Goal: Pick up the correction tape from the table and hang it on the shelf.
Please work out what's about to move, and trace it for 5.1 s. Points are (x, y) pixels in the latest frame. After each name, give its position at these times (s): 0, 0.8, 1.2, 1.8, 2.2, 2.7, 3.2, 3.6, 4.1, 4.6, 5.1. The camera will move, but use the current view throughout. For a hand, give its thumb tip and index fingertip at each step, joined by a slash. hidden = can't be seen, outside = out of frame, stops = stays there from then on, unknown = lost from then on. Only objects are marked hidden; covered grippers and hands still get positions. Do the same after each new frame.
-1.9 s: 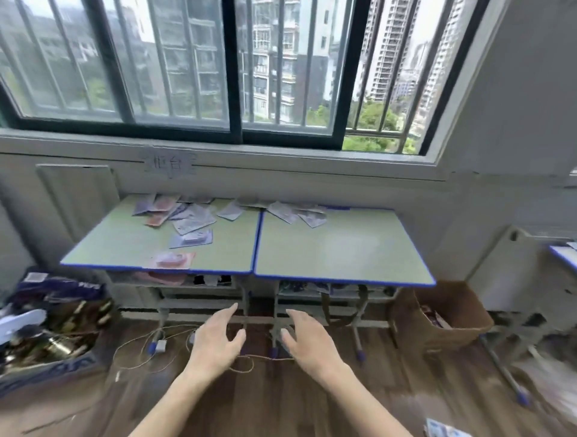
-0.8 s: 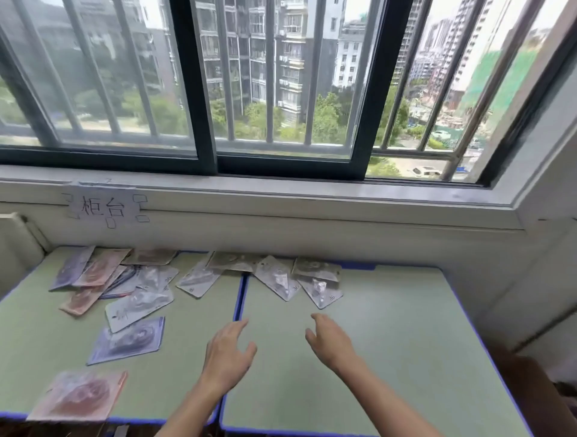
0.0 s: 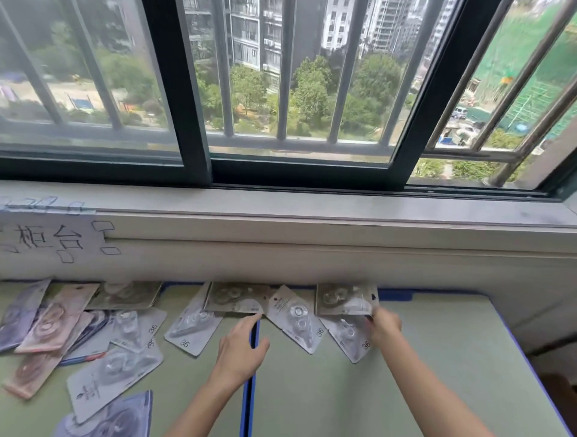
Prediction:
olive green correction tape pack: (346, 300) (259, 325) (245, 346) (253, 362) (189, 381) (142, 400) (207, 368) (303, 332) (482, 435) outside hidden
white correction tape pack: (349, 336) (341, 324) (344, 331) (295, 333) (232, 365) (188, 384) (247, 366) (339, 346) outside outside hidden
white correction tape pack: (296, 318) (296, 318) (296, 318) (296, 315) (297, 314) (293, 314) (328, 325) (417, 335) outside hidden hidden
left hand: (264, 335)/(259, 308) (264, 334)/(261, 325) (253, 362)/(248, 348) (261, 356)/(257, 352) (231, 382)/(215, 370) (185, 407)/(170, 385) (250, 386)/(231, 361) (337, 359)/(324, 342) outside outside unknown
right hand: (372, 312)/(370, 312) (344, 320)/(357, 311) (348, 353)/(382, 332) (320, 358)/(314, 351) (289, 336)/(292, 343) (293, 320)/(311, 310) (325, 342)/(351, 328) (422, 351)/(448, 340) outside unknown

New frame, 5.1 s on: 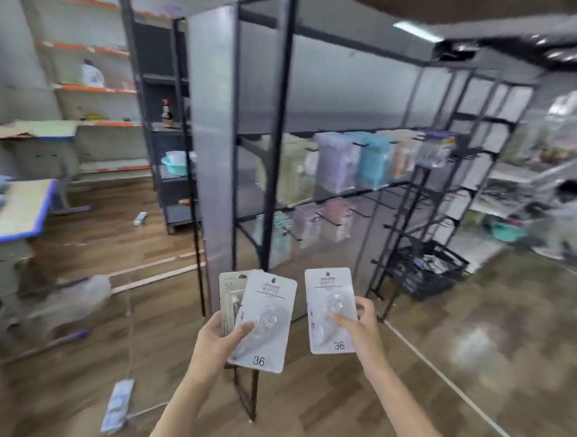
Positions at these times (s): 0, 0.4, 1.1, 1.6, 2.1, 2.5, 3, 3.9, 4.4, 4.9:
olive green correction tape pack: (232, 306) (344, 272) (390, 217) (412, 204) (403, 195) (392, 190) (397, 190) (411, 186) stops
white correction tape pack: (263, 321) (359, 297) (399, 243) (407, 224) (390, 214) (380, 210) (380, 210) (398, 174) (391, 169) (382, 162)
white correction tape pack: (331, 310) (453, 311) (469, 233) (497, 204) (460, 167) (441, 155) (413, 156) (432, 134) (432, 134) hidden
left hand: (253, 325)/(247, 315) (369, 289)/(359, 283) (407, 228)/(401, 224) (432, 211)/(425, 208) (424, 198)/(416, 196) (413, 195)/(407, 191) (424, 192)/(410, 191) (429, 179)/(418, 182) (429, 177)/(417, 180) (423, 179)/(416, 180)
right hand: (326, 317)/(344, 302) (446, 317)/(460, 311) (467, 239)/(479, 235) (496, 208)/(502, 201) (466, 167)/(466, 160) (446, 157)/(450, 149) (423, 156)/(421, 150) (448, 148)/(446, 148) (436, 144)/(431, 145) (428, 145)/(428, 145)

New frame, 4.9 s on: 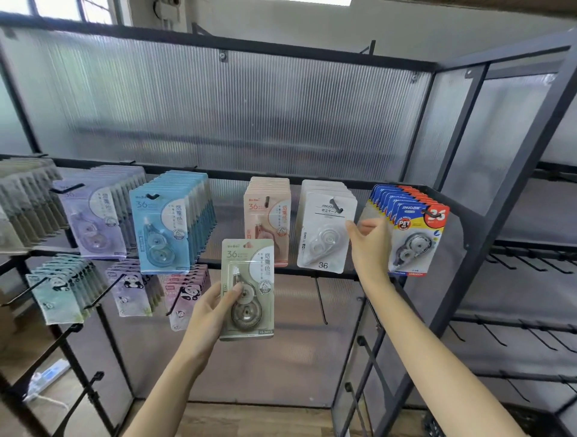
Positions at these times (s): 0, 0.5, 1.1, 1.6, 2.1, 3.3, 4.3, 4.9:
olive green correction tape pack: (248, 288) (203, 325) (1, 329) outside outside outside hidden hidden
left hand: (245, 287)/(247, 283) (198, 325)/(199, 313) outside outside outside outside unknown
right hand: (350, 220)/(361, 222) (231, 293)/(225, 298) (6, 292)/(7, 297) outside outside outside outside unknown

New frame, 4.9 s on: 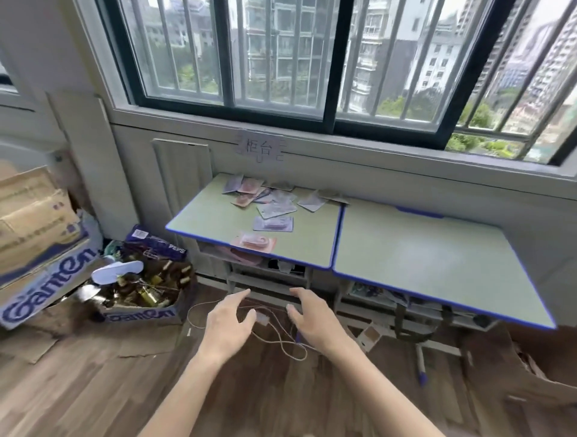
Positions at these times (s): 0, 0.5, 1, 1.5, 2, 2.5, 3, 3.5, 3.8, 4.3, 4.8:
pink correction tape pack: (253, 241) (253, 241) (252, 240) (260, 244) (265, 191) (247, 192) (247, 196) (254, 184) (243, 187) (231, 186) (247, 187)
purple correction tape pack: (273, 223) (273, 223) (273, 223) (273, 223) (273, 223) (273, 222) (286, 221) (270, 182) (259, 186) (248, 187) (263, 188)
white correction tape pack: (276, 209) (276, 209) (276, 209) (276, 209) (276, 209) (276, 209) (276, 209) (276, 209) (276, 209) (276, 217) (288, 216)
left hand: (252, 312)/(249, 292) (253, 236)/(249, 226) (236, 210)/(236, 202) (234, 200)/(237, 195) (261, 183)/(260, 187) (250, 187)/(246, 186) (247, 191)/(246, 189) (266, 174)/(265, 180) (254, 184)/(251, 186) (241, 185)/(239, 185) (255, 186)/(254, 186)
right hand: (288, 303)/(291, 286) (279, 238)/(282, 233) (254, 236)/(267, 232) (258, 246)/(272, 233) (265, 195)/(276, 196) (277, 219)/(288, 215) (290, 222)/(295, 216) (275, 186)/(279, 191) (283, 194)/(286, 198) (283, 213)/(304, 211) (294, 207)/(297, 209)

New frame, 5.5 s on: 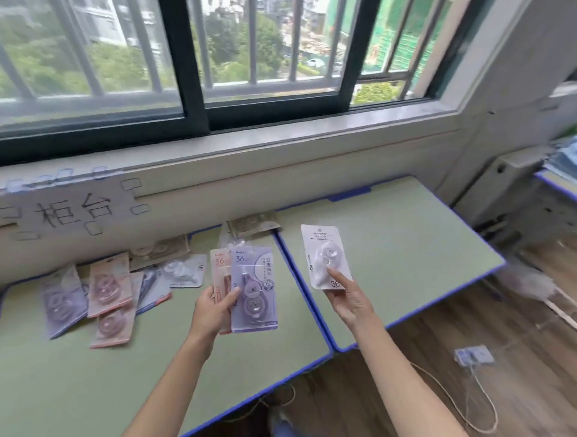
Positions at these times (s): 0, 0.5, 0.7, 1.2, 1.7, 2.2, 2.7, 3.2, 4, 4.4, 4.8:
pink correction tape pack: (221, 284) (373, 341) (457, 397) outside hidden hidden hidden hidden hidden hidden hidden
purple correction tape pack: (253, 288) (404, 376) outside outside hidden hidden hidden hidden hidden hidden hidden
white correction tape pack: (325, 257) outside outside hidden hidden hidden hidden hidden hidden hidden hidden
left hand: (239, 291)/(236, 286) (388, 365)/(384, 354) outside/(464, 414) outside unknown
right hand: (324, 270)/(326, 257) outside/(545, 431) outside unknown

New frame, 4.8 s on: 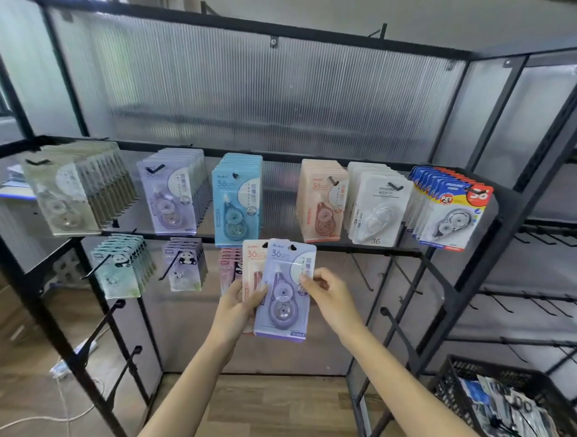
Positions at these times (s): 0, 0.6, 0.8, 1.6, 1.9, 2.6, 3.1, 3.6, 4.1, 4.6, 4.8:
pink correction tape pack: (252, 278) (170, 329) (122, 332) (52, 301) (56, 297) (62, 297) (97, 297) (225, 265) (335, 228) (330, 217) (326, 212)
purple correction tape pack: (285, 290) (253, 279) (202, 251) (156, 205) (157, 207) (163, 202) (167, 198) stops
left hand: (265, 285)/(266, 281) (161, 326)/(165, 332) (113, 328)/(120, 332) (45, 298)/(36, 310) (50, 293)/(38, 307) (51, 294)/(59, 297) (85, 292)/(98, 296) (215, 258)/(218, 263) (246, 183)/(240, 168) (241, 194)/(236, 170) (239, 198)/(236, 172)
right hand: (301, 277)/(301, 284) (264, 261)/(263, 268) (210, 230)/(210, 238) (153, 185)/(162, 198) (155, 189)/(160, 200) (170, 190)/(172, 212) (153, 255)/(152, 260) (254, 240)/(249, 243) (359, 198)/(352, 202) (351, 189)/(347, 195) (350, 187)/(350, 195)

